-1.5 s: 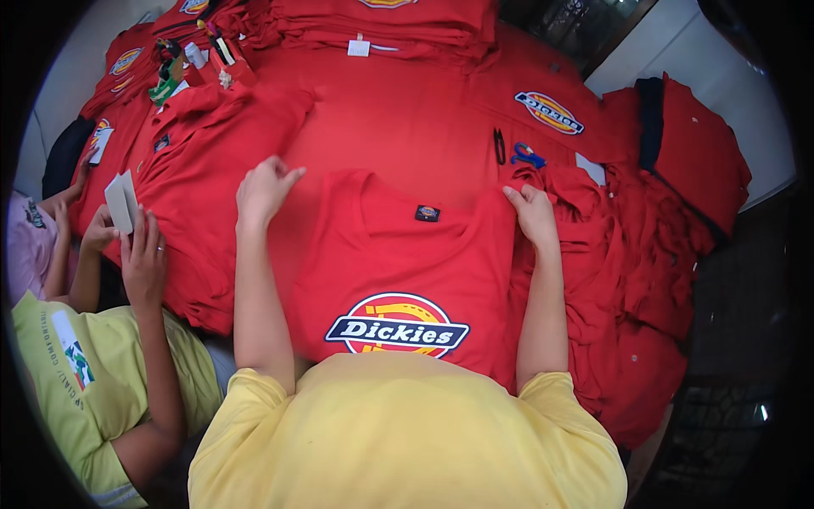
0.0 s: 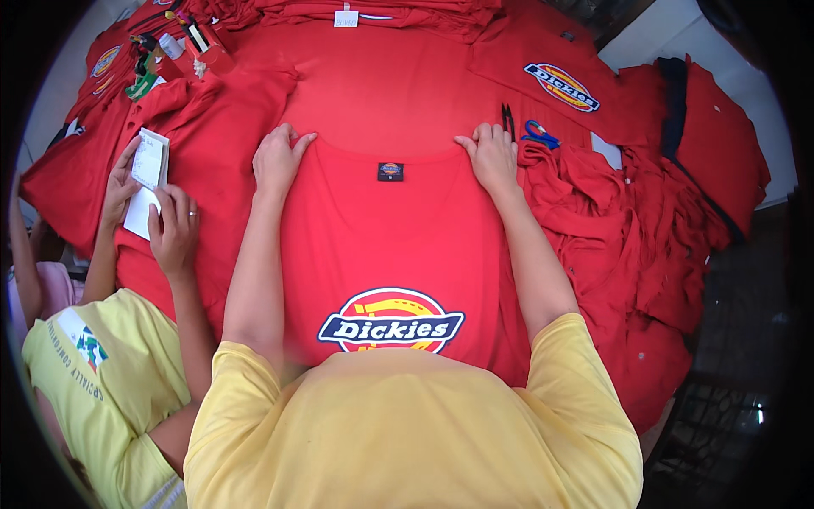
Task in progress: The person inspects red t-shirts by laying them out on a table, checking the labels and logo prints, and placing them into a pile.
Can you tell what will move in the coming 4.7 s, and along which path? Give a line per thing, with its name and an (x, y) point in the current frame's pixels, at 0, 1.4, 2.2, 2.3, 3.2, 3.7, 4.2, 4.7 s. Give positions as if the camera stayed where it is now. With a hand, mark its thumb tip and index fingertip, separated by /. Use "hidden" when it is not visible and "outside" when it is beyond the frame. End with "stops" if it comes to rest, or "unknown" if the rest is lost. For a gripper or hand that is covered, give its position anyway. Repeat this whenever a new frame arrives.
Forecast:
red Dickies sleeveless shirt: (392, 290) (390, 287) (389, 300) (396, 304) (394, 299) (399, 312) (393, 309) (379, 313)
left hand: (311, 137)/(290, 138) (282, 134)/(300, 140) (337, 216)/(355, 218) (391, 267)/(404, 261) (413, 336)/(418, 285) (409, 243)/(409, 233) (402, 242)/(399, 222) (340, 268)/(352, 251)
right hand: (462, 137)/(481, 136) (508, 148)/(481, 150) (484, 217)/(464, 208) (432, 277)/(423, 264) (422, 351)/(409, 274) (431, 277)/(422, 263) (425, 307)/(420, 305) (547, 259)/(535, 234)

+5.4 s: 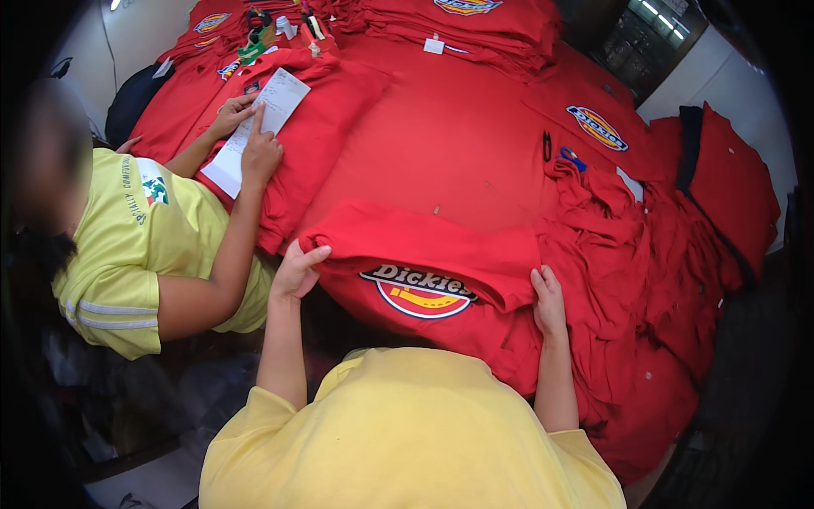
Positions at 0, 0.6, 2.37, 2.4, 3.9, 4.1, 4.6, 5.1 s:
red Dickies sleeveless shirt: (422, 270) (425, 271) (445, 234) (432, 230) (433, 238) (458, 240) (434, 265) (433, 274)
left hand: (327, 248)/(334, 228) (342, 212)/(347, 202) (349, 90)/(356, 95) (357, 92)/(364, 100) (367, 253)/(363, 244) (428, 293)/(427, 265) (414, 303)/(415, 282) (185, 427)/(185, 418)
right hand: (533, 272)/(530, 269) (548, 267)/(544, 260) (578, 144)/(588, 139) (556, 141)/(570, 134) (432, 108)/(435, 100) (502, 163)/(499, 153) (438, 263)/(432, 238) (437, 261)/(434, 239)

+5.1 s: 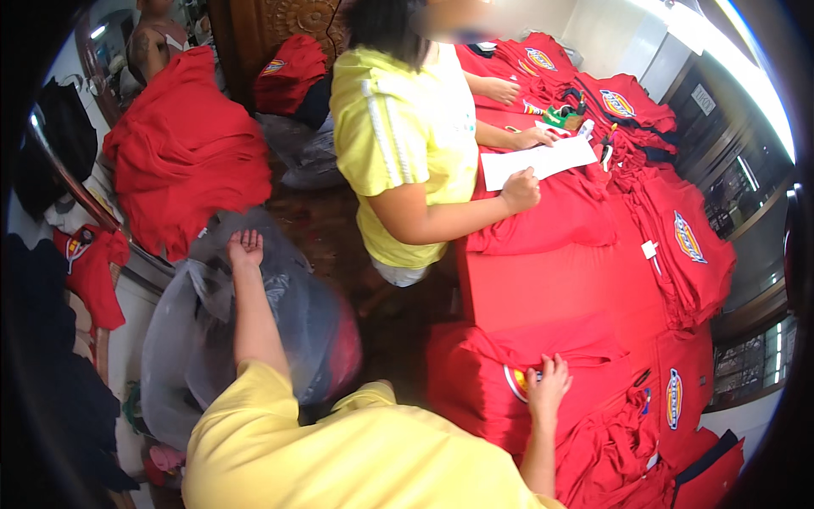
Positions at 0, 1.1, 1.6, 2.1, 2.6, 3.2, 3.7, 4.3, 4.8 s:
red Dickies sleeveless shirt: (521, 375) (541, 380) (541, 380) (541, 380) (541, 380) (533, 371) (538, 368) (531, 359) (536, 358)
bundle of red shirts: (187, 155) (190, 187) (154, 290) (233, 352) (230, 335) (301, 277) stops
right hand: (531, 371)/(544, 358) (242, 155)/(241, 145) (176, 180)/(189, 183) (244, 364)/(247, 332) (224, 378)/(236, 346) (603, 359)/(606, 352) (618, 349)/(621, 347) (531, 358)/(537, 355) (529, 366)/(536, 359)

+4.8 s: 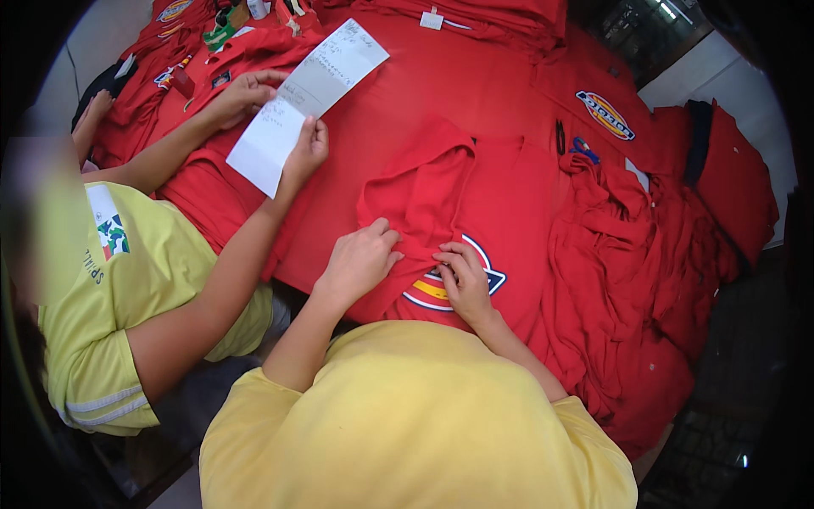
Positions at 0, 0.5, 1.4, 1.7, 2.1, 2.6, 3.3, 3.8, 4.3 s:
red Dickies sleeveless shirt: (439, 248) (451, 241) (435, 279) (433, 261) (435, 264) (438, 271) (434, 266) (436, 270) (420, 403)
left hand: (398, 256)/(393, 241) (370, 261)/(354, 252) (345, 279)/(351, 252) (410, 181)/(406, 155) (401, 133)/(400, 118) (417, 110)/(409, 108) (392, 145)/(378, 134) (387, 170)/(415, 174) (286, 131)/(280, 139)
right hand: (441, 269)/(439, 258) (456, 142)/(463, 116) (503, 276)/(513, 252) (521, 186)/(529, 169) (532, 179)/(533, 165) (536, 161)/(545, 162) (544, 204)/(557, 217) (589, 232)/(565, 219) (690, 326)/(693, 310)

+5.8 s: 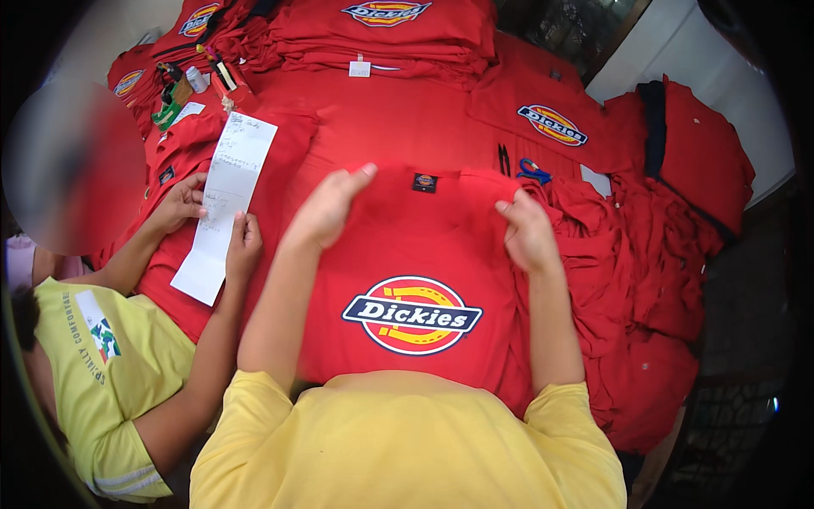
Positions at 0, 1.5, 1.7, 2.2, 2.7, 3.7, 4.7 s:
red Dickies sleeveless shirt: (413, 290) (413, 331) (406, 326) (414, 294) (416, 293) (411, 301) (425, 304)
left hand: (366, 167)/(376, 180) (419, 253)/(426, 250) (397, 239)/(406, 243) (333, 125)/(367, 119) (337, 175)/(330, 180) (327, 234)/(334, 234) (383, 366)/(384, 350)
right hand: (500, 199)/(491, 197) (443, 298)/(437, 284) (428, 326)/(432, 318) (575, 198)/(549, 172) (541, 196)/(534, 194) (487, 253)/(483, 243) (467, 209)/(452, 196)

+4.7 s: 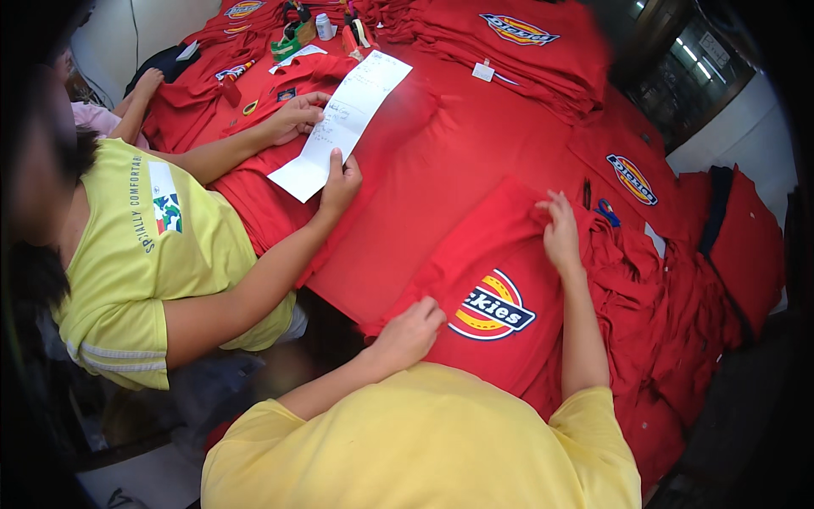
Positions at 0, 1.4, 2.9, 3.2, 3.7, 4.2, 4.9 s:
red Dickies sleeveless shirt: (490, 293) (474, 301) (465, 284) (470, 287) (475, 283) (471, 280) (500, 287)
left hand: (432, 336)/(441, 321) (403, 244)/(395, 243) (484, 285)/(484, 262) (490, 281)/(488, 264) (494, 263)/(491, 264) (486, 276)/(488, 269) (366, 222)/(363, 210)
right hand: (548, 225)/(539, 208) (534, 289)/(538, 279) (552, 219)/(550, 214) (508, 274)/(505, 262) (513, 274)/(513, 269) (503, 286)/(507, 286) (629, 328)/(627, 323)

